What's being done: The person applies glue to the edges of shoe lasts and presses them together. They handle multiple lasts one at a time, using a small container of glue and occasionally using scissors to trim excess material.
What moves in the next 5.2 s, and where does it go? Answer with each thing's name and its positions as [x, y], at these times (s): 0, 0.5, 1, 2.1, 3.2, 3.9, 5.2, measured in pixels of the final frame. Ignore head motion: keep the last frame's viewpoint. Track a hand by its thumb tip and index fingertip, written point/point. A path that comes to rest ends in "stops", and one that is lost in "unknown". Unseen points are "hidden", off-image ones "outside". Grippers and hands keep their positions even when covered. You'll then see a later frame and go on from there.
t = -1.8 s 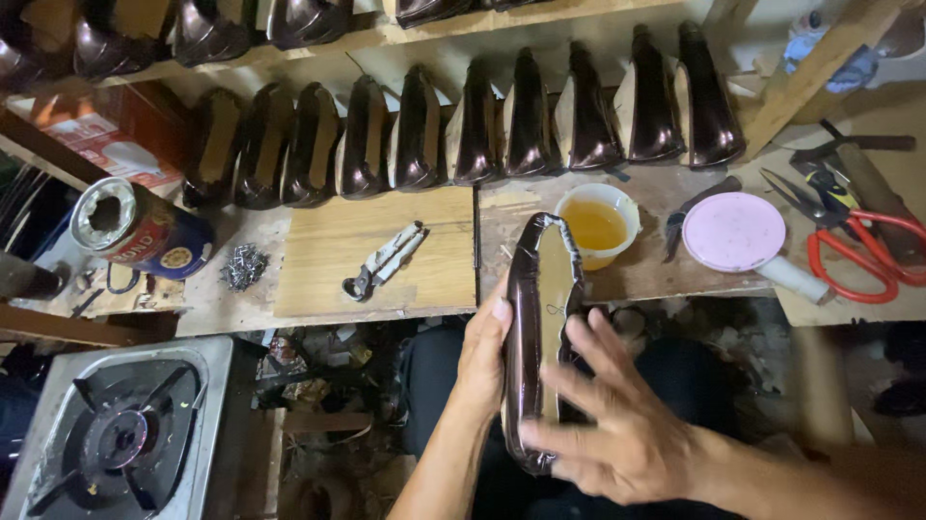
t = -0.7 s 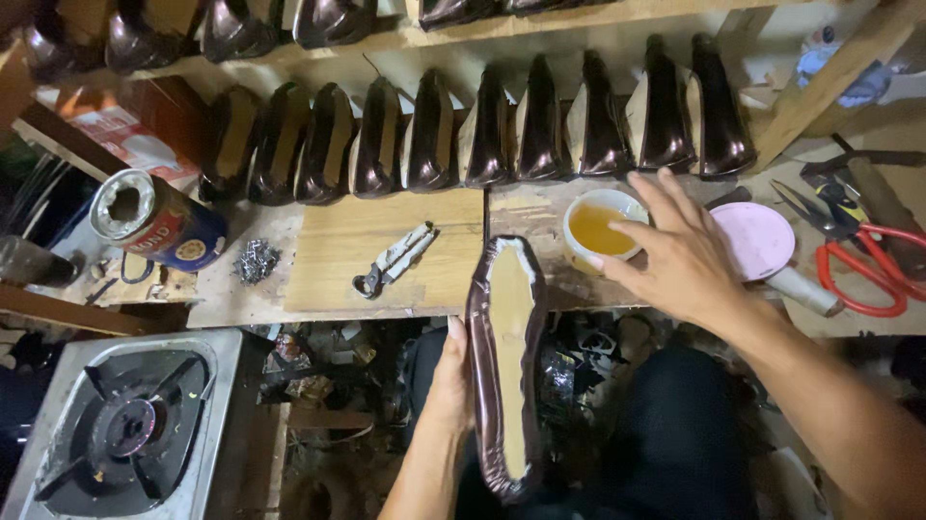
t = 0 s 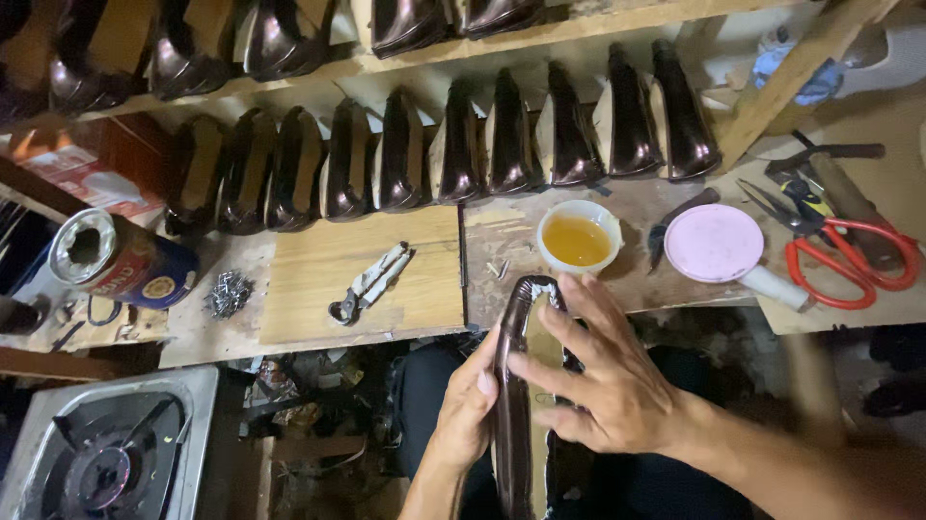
shoe last with glossy brown upper: [530, 397] [537, 403] [515, 400] [529, 409] [471, 381] [504, 341] [506, 341]
left hand: [487, 380]/[512, 319] [503, 401]/[517, 326] [482, 403]/[486, 328] [508, 425]/[506, 347] [390, 388]/[456, 329] [455, 349]/[473, 294] [462, 338]/[479, 297]
right hand: [536, 412]/[513, 363] [554, 355]/[535, 336] [585, 297]/[584, 279] [540, 361]/[523, 339] [557, 257]/[569, 231] [541, 450]/[515, 404] [513, 461]/[485, 431]

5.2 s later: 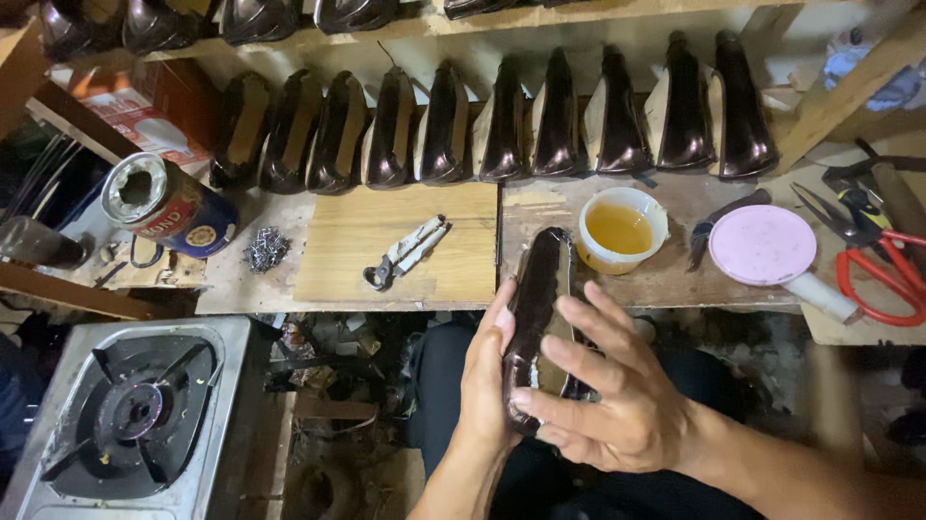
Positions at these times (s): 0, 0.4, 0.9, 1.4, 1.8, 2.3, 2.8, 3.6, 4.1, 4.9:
shoe last with glossy brown upper: [540, 329] [540, 333] [539, 341] [539, 332] [526, 328] [525, 326] [495, 346] [554, 385] [544, 356] [527, 349]
left hand: [497, 321]/[515, 282] [493, 319]/[526, 289] [492, 313]/[535, 297] [498, 312]/[527, 284] [472, 304]/[516, 282] [474, 308]/[514, 277] [440, 342]/[462, 297] [506, 374]/[531, 320] [509, 349]/[513, 297] [500, 340]/[495, 295]
right hand: [543, 446]/[518, 413] [544, 458]/[515, 423] [540, 452]/[516, 422] [536, 445]/[518, 410] [552, 439]/[525, 400] [545, 461]/[523, 418] [605, 256]/[623, 217] [596, 374]/[566, 307] [571, 424]/[546, 391] [553, 460]/[529, 428]

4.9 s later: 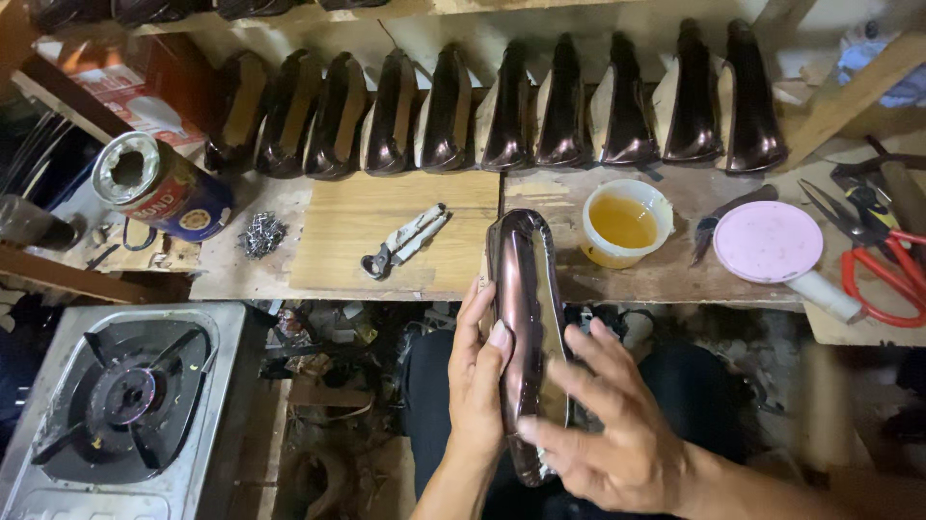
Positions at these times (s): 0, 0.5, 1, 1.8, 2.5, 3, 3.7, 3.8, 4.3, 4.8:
shoe last with glossy brown upper: [527, 344] [539, 368] [558, 387] [535, 391] [542, 389] [532, 384] [537, 390] [538, 388] [535, 391] [509, 397]
left hand: [500, 333]/[495, 288] [508, 365]/[511, 311] [521, 403]/[538, 345] [490, 408]/[508, 348] [511, 409]/[524, 351] [502, 404]/[514, 344] [519, 416]/[523, 364] [519, 414]/[524, 362] [490, 421]/[508, 360] [456, 394]/[499, 346]
right hand: [552, 457]/[528, 425] [568, 444]/[544, 417] [598, 353]/[584, 326] [619, 254]/[634, 251] [573, 345]/[563, 308] [572, 393]/[553, 360] [589, 354]/[578, 317] [597, 346]/[586, 308] [609, 342]/[590, 298] [599, 345]/[584, 322]

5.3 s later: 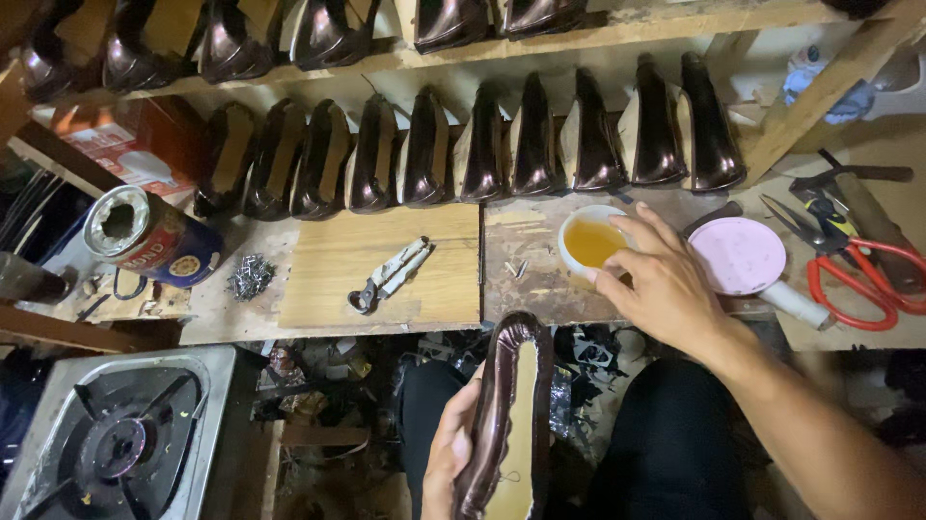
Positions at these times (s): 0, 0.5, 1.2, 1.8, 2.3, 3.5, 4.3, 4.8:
shoe last with glossy brown upper: [506, 422] [515, 418] [520, 395] [503, 396] [489, 382] [522, 344] [536, 353] [511, 373]
left hand: [456, 432]/[483, 377] [472, 431]/[489, 375] [482, 386]/[490, 339] [458, 374]/[477, 334] [462, 412]/[425, 326] [480, 364]/[500, 316] [497, 360]/[513, 322] [447, 392]/[498, 338]
right hand: [596, 277]/[611, 268] [564, 366]/[540, 339] [535, 471]/[512, 437] [575, 346]/[563, 324] [567, 454]/[555, 335] [558, 416]/[540, 396] [543, 473]/[512, 446] [598, 323]/[587, 313]

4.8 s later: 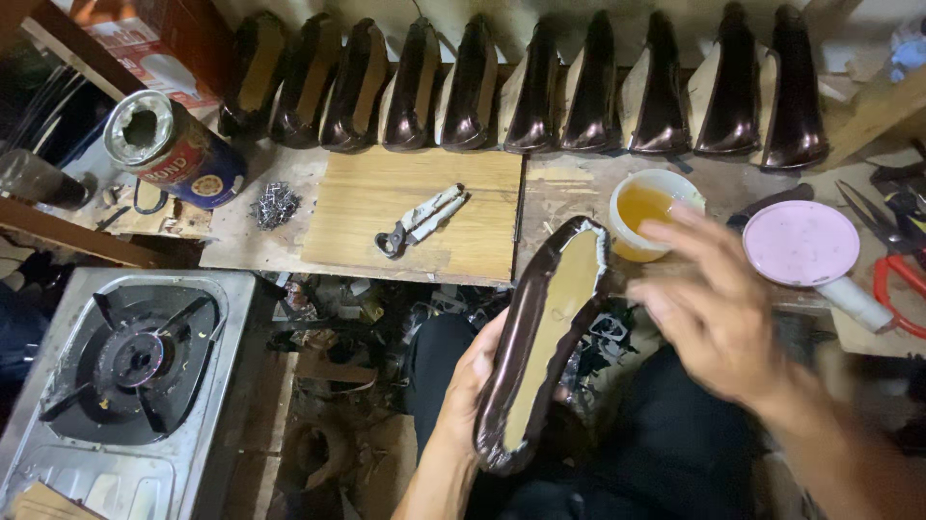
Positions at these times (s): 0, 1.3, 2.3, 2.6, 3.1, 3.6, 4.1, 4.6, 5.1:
shoe last with glossy brown upper: [541, 344] [525, 352] [556, 245] [539, 241] [526, 222] stops
stack of tan strips: [40, 504] [40, 504] [40, 504] [40, 504] [40, 504] [38, 486] [50, 488] [89, 485] [99, 490]
left hand: [477, 357]/[530, 306] [463, 368]/[516, 311] [561, 295]/[535, 253] [489, 312]/[474, 281] [154, 457]/[116, 456] [111, 496]/[103, 492] outside/[94, 507] outside outside/[125, 505]
right hand: [647, 305]/[634, 293] [569, 462]/[552, 413] [580, 336]/[623, 273] [581, 318]/[629, 258] [588, 275]/[606, 235] [597, 277]/[617, 230] [588, 286]/[612, 227] [588, 282]/[617, 227] [599, 280]/[624, 229]

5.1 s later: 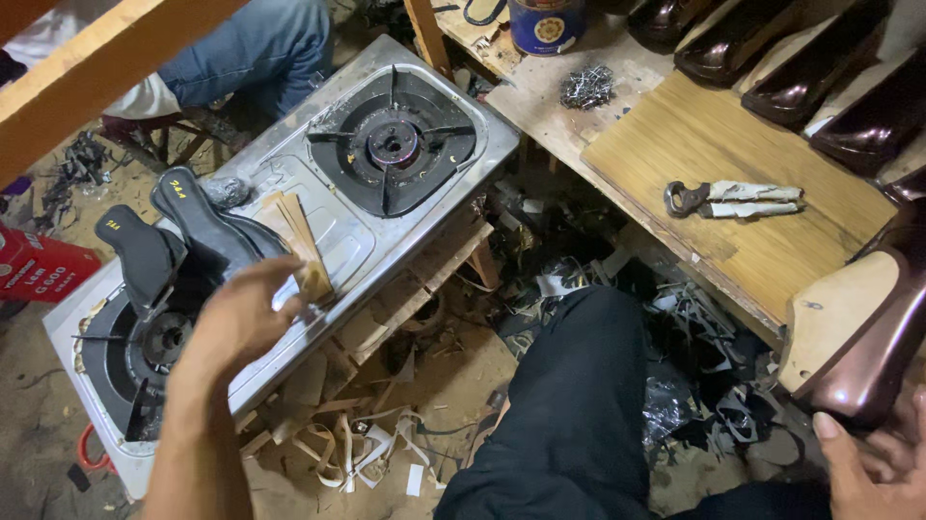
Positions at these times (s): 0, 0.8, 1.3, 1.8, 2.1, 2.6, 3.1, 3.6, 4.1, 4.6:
shoe last with glossy brown upper: [859, 325] [859, 325] [859, 325] [859, 325] [859, 325] [859, 325] [859, 325] [859, 325] [859, 325] [848, 372]
stack of tan strips: [298, 246] [302, 256] [302, 256] [304, 262] [297, 269] [308, 273] [314, 254] [346, 243] [343, 279] hidden
single tan strip: hidden hidden hidden hidden hidden hidden [332, 251] [401, 281] [620, 413] outside
stack of black soles: [214, 231] [205, 225] [199, 217] [178, 222] [185, 215] [181, 214] [198, 199] [211, 213] [211, 213] hidden
left hand: [295, 300]/[300, 267] [264, 280]/[287, 234] [263, 296]/[288, 246] [268, 303]/[288, 247] [266, 308]/[275, 257] [261, 297]/[272, 250] [268, 307]/[288, 254] [329, 290]/[332, 252] [482, 396]/[488, 355] [745, 384]/[731, 381]
right hand: [821, 424]/[915, 405] [854, 434]/[920, 429] [498, 399]/[503, 341] [309, 325]/[338, 271] [299, 321]/[330, 254] [361, 297]/[346, 259] [370, 279]/[348, 254] [449, 305]/[456, 268] [677, 475]/[746, 427] outside

